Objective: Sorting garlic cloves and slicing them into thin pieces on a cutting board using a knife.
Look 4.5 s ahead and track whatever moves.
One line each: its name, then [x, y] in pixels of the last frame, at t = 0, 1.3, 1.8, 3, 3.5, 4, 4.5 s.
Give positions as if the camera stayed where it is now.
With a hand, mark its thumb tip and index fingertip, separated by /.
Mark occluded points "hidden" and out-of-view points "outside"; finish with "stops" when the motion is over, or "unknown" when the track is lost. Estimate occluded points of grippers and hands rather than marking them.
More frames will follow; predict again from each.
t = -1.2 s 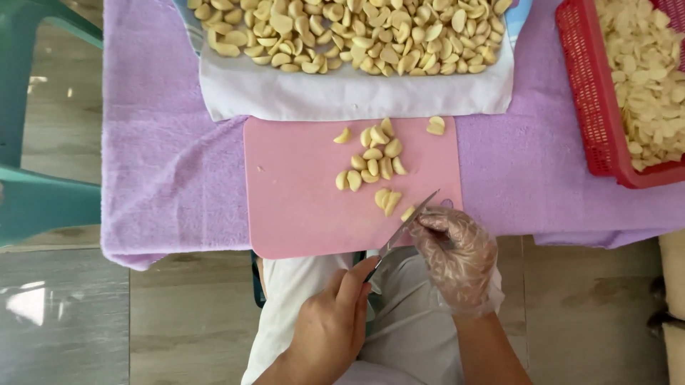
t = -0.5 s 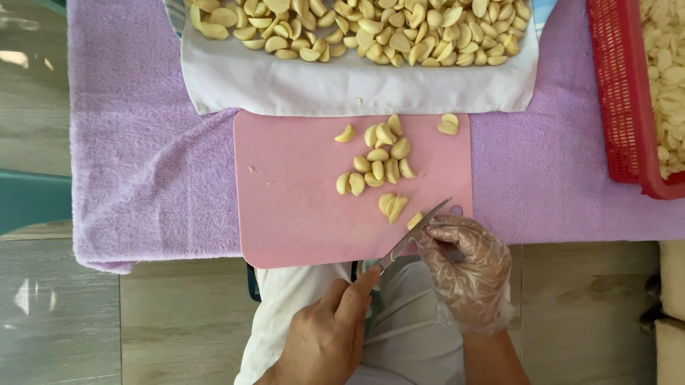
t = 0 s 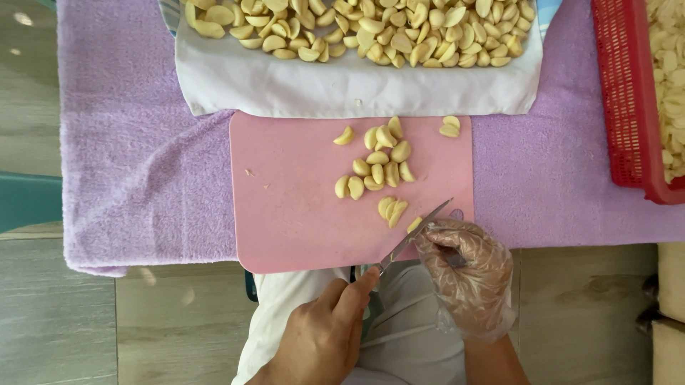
small kitchen knife: [406, 242] [404, 243] [409, 232] [406, 243] [416, 227] [406, 232] [407, 240]
left hand: [356, 303]/[371, 271] [354, 303]/[368, 275] [355, 295]/[375, 263] [350, 303]/[370, 274] [361, 292]/[382, 256] [358, 296]/[371, 260] [354, 304]/[371, 272]

